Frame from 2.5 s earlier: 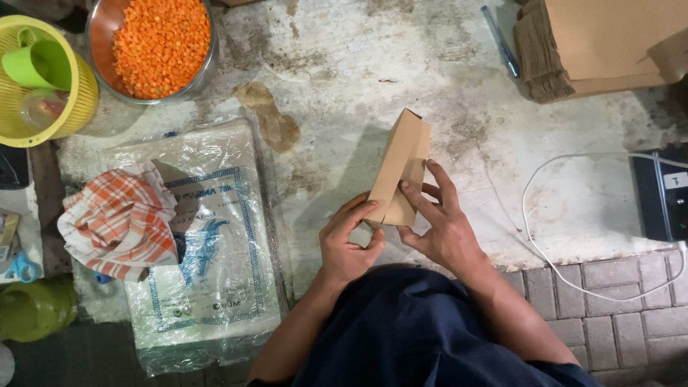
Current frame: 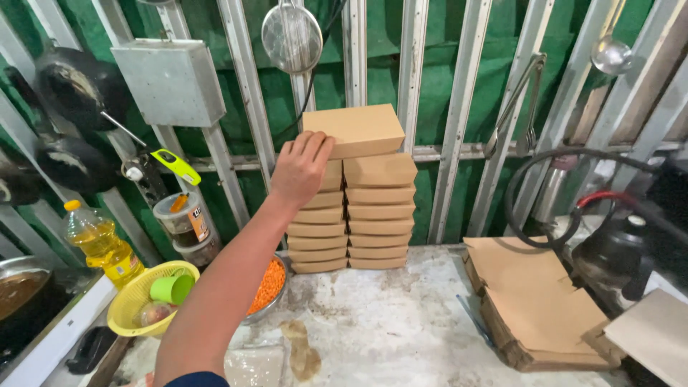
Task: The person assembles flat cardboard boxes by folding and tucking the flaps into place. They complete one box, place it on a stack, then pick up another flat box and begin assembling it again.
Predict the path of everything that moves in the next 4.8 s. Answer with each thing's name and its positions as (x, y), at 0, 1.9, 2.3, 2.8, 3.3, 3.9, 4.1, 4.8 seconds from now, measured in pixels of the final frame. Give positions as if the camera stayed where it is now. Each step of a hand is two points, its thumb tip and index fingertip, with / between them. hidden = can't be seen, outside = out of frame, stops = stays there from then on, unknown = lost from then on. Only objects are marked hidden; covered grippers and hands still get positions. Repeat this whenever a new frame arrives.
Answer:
folded brown cardboard box: (353, 130) (379, 159) (379, 160) (379, 160) hidden hidden hidden hidden
brown cardboard box blank: (534, 296) (534, 296) (534, 296) (545, 278) (541, 273) (541, 263) (537, 263) (497, 295)
left hand: (321, 151)/(330, 140) (383, 194)/(397, 174) outside/(421, 364) outside outside outside outside outside

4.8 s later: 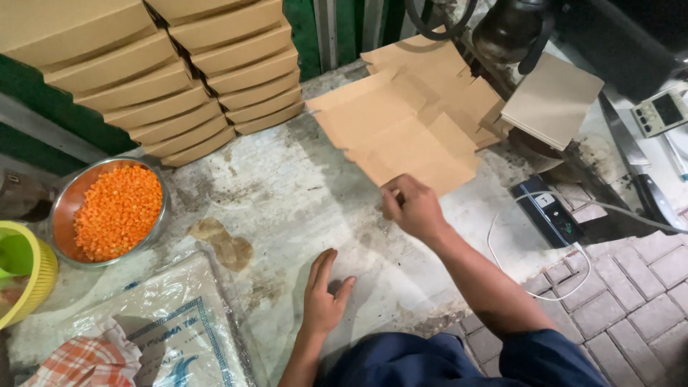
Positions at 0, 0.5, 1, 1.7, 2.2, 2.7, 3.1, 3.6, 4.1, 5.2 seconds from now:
brown cardboard box blank: (394, 131) (327, 225) (318, 227) (311, 229) (335, 210) (357, 194) (360, 196) (347, 200) (294, 207) (325, 240)
left hand: (352, 278)/(335, 251) (313, 283)/(285, 267) (317, 279)/(283, 264) (322, 280)/(321, 271) (327, 276)/(321, 254) (363, 294)/(354, 287) (388, 293)/(376, 283) (351, 290)/(354, 295) (335, 276)/(338, 269) (344, 266)/(339, 254)
right hand: (388, 190)/(387, 197) (404, 245)/(402, 233) (403, 247)/(402, 234) (373, 273)/(362, 259) (372, 272)/(367, 244) (357, 279)/(368, 243) (370, 267)/(373, 242) (370, 265)/(368, 250) (374, 267)/(384, 222) (365, 262)/(364, 264)

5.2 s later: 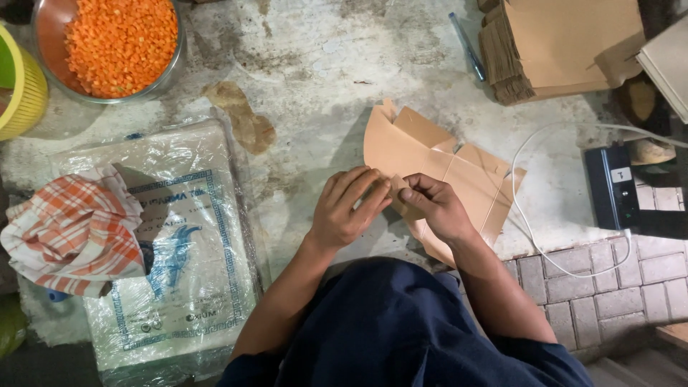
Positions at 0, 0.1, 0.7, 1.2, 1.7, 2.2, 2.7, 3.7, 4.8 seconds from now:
brown cardboard box blank: (443, 177) (444, 177) (443, 180) (445, 180) (444, 184) (445, 195) (419, 194) (361, 209) (369, 201)
left hand: (392, 196)/(393, 182) (392, 188)/(395, 186) (389, 200)/(391, 192) (390, 201)/(390, 198) (381, 195)/(356, 156) (395, 196)/(390, 177) (365, 166)/(371, 148) (411, 168)/(387, 142) (399, 176)/(397, 171)
right hand: (403, 193)/(400, 194) (406, 192)/(401, 194) (401, 194)/(401, 198) (394, 200)/(399, 183) (381, 211)/(386, 193) (396, 203)/(396, 194) (437, 138)/(450, 109) (390, 192)/(404, 173) (411, 168)/(410, 156)

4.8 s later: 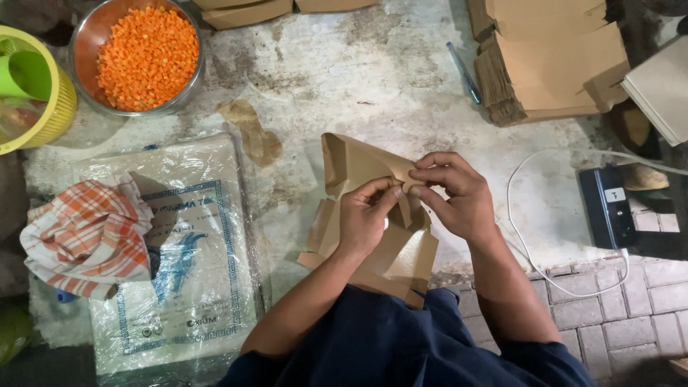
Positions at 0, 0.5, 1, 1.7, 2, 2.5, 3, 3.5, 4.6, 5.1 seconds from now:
brown cardboard box blank: (374, 215) (374, 215) (371, 216) (364, 215) (365, 205) (367, 204) (369, 203) (366, 184) (354, 184) (395, 185)
left hand: (403, 192)/(401, 188) (401, 190)/(403, 191) (400, 189)/(395, 186) (374, 162)/(369, 153) (364, 150)/(361, 142) (392, 184)/(384, 169) (388, 186)/(383, 180) (392, 188)/(385, 191) (402, 189)/(410, 187) (342, 172)/(330, 144)
right hand: (414, 185)/(413, 173) (414, 182)/(421, 173) (409, 188)/(412, 175) (417, 194)/(419, 163) (417, 206)/(399, 187) (405, 202)/(409, 196) (409, 189)/(422, 188) (410, 191)/(420, 190) (401, 191)/(414, 154) (441, 189)/(439, 170)

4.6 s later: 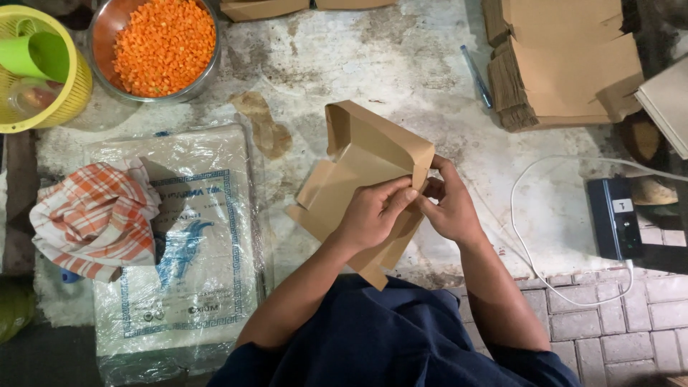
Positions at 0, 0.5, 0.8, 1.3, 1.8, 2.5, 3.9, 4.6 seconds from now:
brown cardboard box blank: (365, 183) (405, 187) (411, 193) (419, 196) (435, 210) (437, 207) (391, 179) (372, 178)
left hand: (414, 190)/(422, 189) (354, 171)/(342, 143) (372, 200)/(375, 149) (386, 201)/(378, 180) (404, 215)/(405, 210) (410, 201)/(401, 204) (341, 179)/(330, 152) (342, 214)/(342, 202)
right hand: (411, 192)/(425, 156) (449, 193)/(449, 174) (453, 194)/(449, 179) (456, 188)/(465, 187) (435, 192)/(435, 189) (421, 205)/(424, 199) (451, 195)/(466, 174) (401, 213)/(412, 188)

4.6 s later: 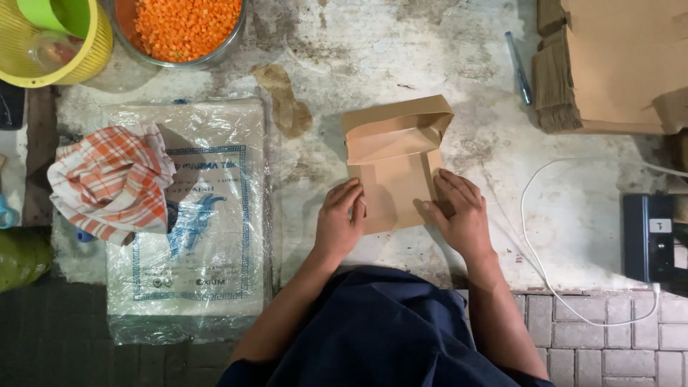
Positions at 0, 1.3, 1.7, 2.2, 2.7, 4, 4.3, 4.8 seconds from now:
brown cardboard box blank: (396, 163) (365, 157) (368, 146) (368, 144) (375, 144) (368, 148) (366, 149) (357, 152)
left hand: (361, 198)/(362, 186) (394, 242)/(386, 232) (396, 203)/(397, 184) (397, 195)/(401, 196) (404, 197)/(409, 192) (400, 208)/(406, 205) (401, 210)/(407, 206) (407, 204)/(410, 205)
right hand: (423, 202)/(437, 178) (405, 223)/(403, 197) (407, 239)/(402, 210) (411, 232)/(411, 217) (425, 211)/(425, 209) (416, 213)/(421, 214) (414, 216)/(418, 216) (409, 213)/(412, 215)

